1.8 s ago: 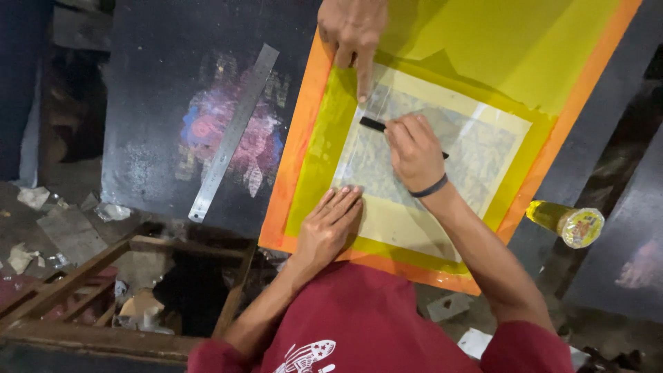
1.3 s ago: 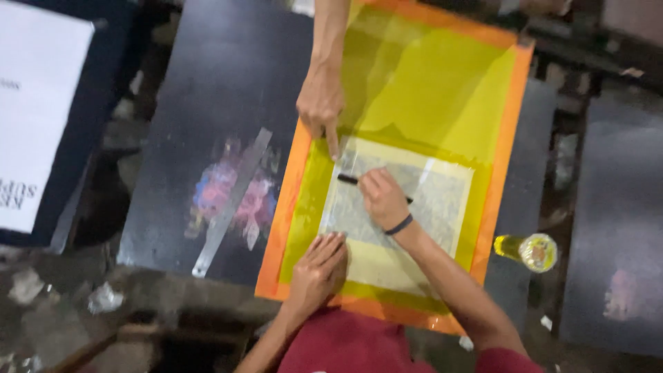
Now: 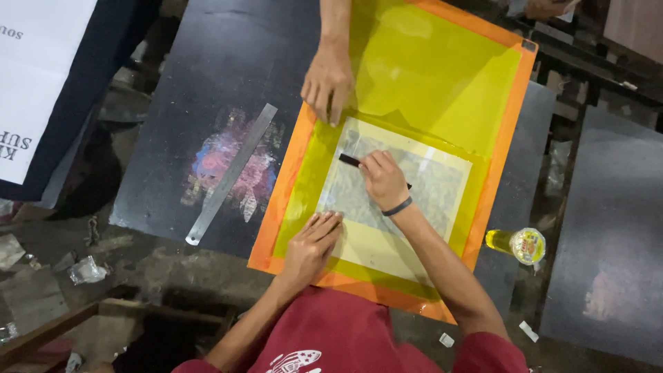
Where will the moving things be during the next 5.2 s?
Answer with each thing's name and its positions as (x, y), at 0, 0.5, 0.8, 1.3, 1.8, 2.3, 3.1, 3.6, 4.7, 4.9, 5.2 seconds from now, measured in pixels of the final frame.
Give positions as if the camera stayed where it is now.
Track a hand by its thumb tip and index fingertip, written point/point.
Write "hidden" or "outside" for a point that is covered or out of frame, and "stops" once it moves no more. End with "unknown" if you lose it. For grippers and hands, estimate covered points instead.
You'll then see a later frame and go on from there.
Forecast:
black plastic scraper strip: (376, 172) (377, 173) (375, 173) (374, 173) (375, 172) (375, 172) (377, 163) (380, 155) (381, 159) (381, 162) (384, 154)
left hand: (337, 236)/(343, 229) (347, 224)/(342, 217) (358, 220)/(344, 207) (361, 223)/(346, 204) (363, 222)/(348, 202) (367, 218)/(348, 197) (356, 228)/(347, 198) (358, 226)/(348, 196) (369, 199)/(357, 165) (369, 194)/(356, 164) (368, 191)/(356, 163)
right hand: (358, 164)/(364, 168) (359, 165)/(364, 168) (359, 165)/(363, 167) (358, 165)/(362, 167) (357, 164)/(362, 167) (358, 164)/(362, 167) (362, 157)/(366, 160) (365, 146)/(369, 151) (362, 155)/(366, 154) (364, 155)/(368, 156) (370, 145)/(373, 148)

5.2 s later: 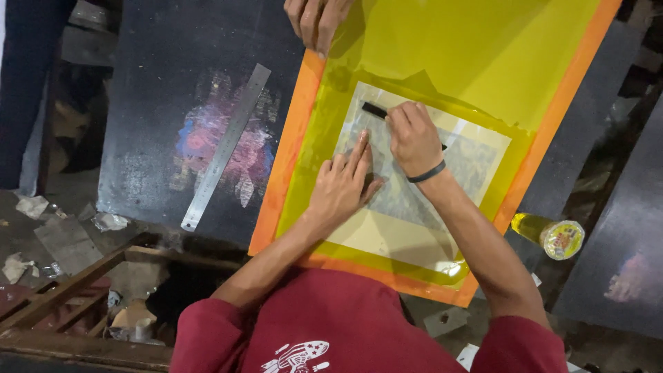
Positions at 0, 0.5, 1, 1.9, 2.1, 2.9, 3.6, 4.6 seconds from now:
black plastic scraper strip: (404, 126) (409, 114) (408, 141) (412, 118) (414, 115) (413, 119) (405, 125) (414, 102)
right hand: (387, 116)/(391, 118) (394, 103)/(398, 107) (392, 134)/(391, 131) (397, 108)/(401, 111) (399, 104)/(402, 107) (398, 110)/(398, 112) (388, 120)/(386, 119) (403, 99)/(406, 105)

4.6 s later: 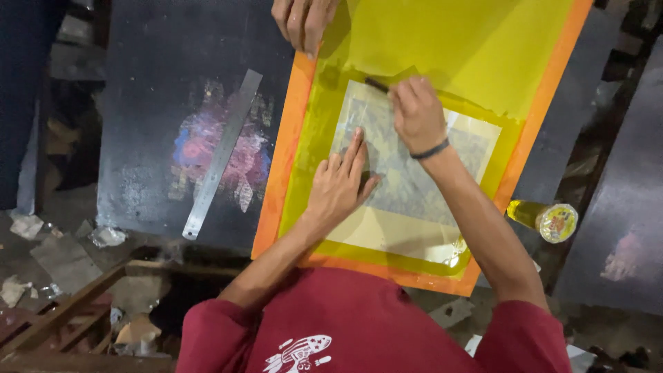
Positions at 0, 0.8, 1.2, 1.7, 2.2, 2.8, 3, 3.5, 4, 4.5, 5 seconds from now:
black plastic scraper strip: (404, 97) (404, 108) (401, 124) (406, 105) (405, 128) (388, 124) (386, 111) (385, 92) (393, 125) (391, 99) (391, 82)
left hand: (379, 176)/(362, 143) (380, 173)/(361, 142) (377, 173)/(363, 140) (375, 173)/(361, 141) (372, 202)/(356, 173) (374, 220)/(352, 193) stops
right hand: (394, 95)/(397, 101) (395, 97)/(395, 106) (386, 117)/(391, 120) (393, 93)/(398, 97) (390, 135)/(389, 133) (378, 131)/(371, 130) (376, 117)/(369, 117) (372, 96)/(367, 94) (387, 131)/(375, 129) (380, 101)/(372, 99) (376, 82)/(373, 81)

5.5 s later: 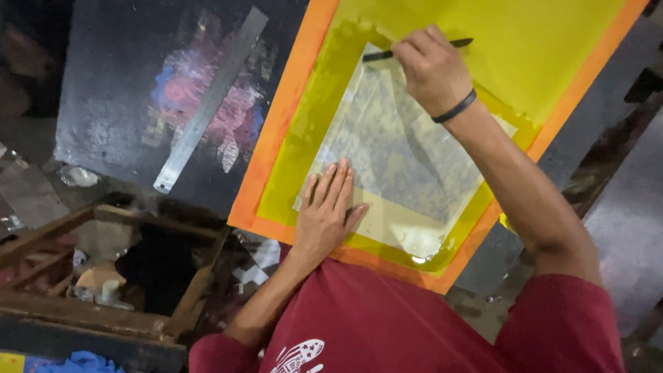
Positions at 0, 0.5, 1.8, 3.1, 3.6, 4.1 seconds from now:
black plastic scraper strip: (417, 50) (403, 118) (417, 83) (422, 76) (430, 71) (431, 206)
left hand: (369, 203)/(352, 171) (370, 205)/(352, 173) (369, 203)/(350, 170) (369, 205)/(350, 172) (371, 161)/(366, 133) (369, 96)/(387, 69)
right hand: (403, 50)/(398, 47) (391, 122)/(383, 121) (409, 79)/(400, 78) (416, 72)/(408, 75) (417, 63)/(417, 67) (430, 198)/(430, 196)

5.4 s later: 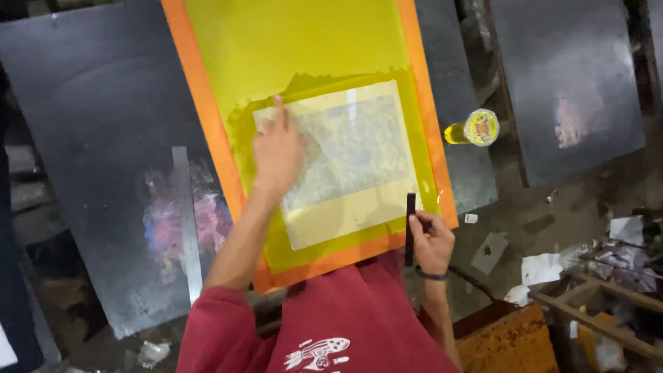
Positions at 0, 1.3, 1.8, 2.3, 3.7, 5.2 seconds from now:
black plastic scraper strip: (410, 229) (433, 212) (421, 176) (403, 121) (400, 127) (366, 149)
left hand: (306, 143)/(291, 116) (411, 148)/(384, 114) (402, 164)/(387, 128) (394, 200)/(386, 181) (392, 199)/(389, 186) (329, 191)/(316, 172)
right hand: (412, 219)/(416, 215) (435, 200)/(438, 197) (419, 165)/(423, 162) (394, 118)/(394, 118) (396, 122)/(396, 120) (358, 145)/(360, 147)

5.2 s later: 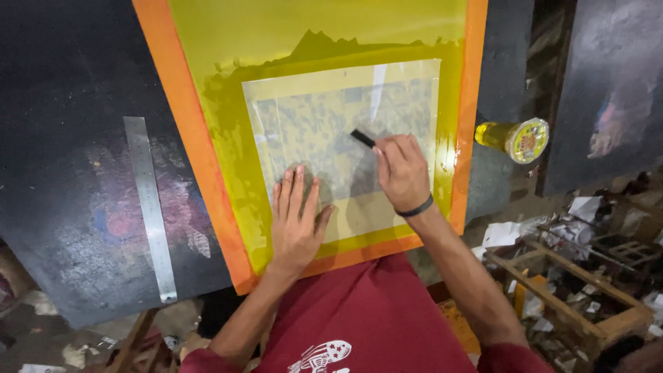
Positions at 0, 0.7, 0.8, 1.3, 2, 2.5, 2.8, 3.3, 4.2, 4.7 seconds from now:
black plastic scraper strip: (385, 154) (394, 98) (396, 92) (421, 86) (440, 119) (431, 201) (421, 202) (430, 148) (440, 148) (437, 161)
left hand: (334, 204)/(321, 180) (332, 203)/(317, 176) (332, 202)/(316, 175) (333, 204)/(317, 178) (332, 212)/(321, 185) (339, 204)/(329, 181) (394, 190)/(390, 158) (378, 180)/(367, 142) (382, 182)/(371, 145) (372, 179)/(360, 144)
right hand: (377, 148)/(378, 149) (393, 88)/(393, 95) (396, 85)/(396, 90) (425, 78)/(425, 86) (447, 103)/(450, 109) (440, 190)/(445, 190) (422, 190)/(427, 187) (429, 142)/(430, 144) (443, 136)/(443, 139) (445, 147)/(446, 149)

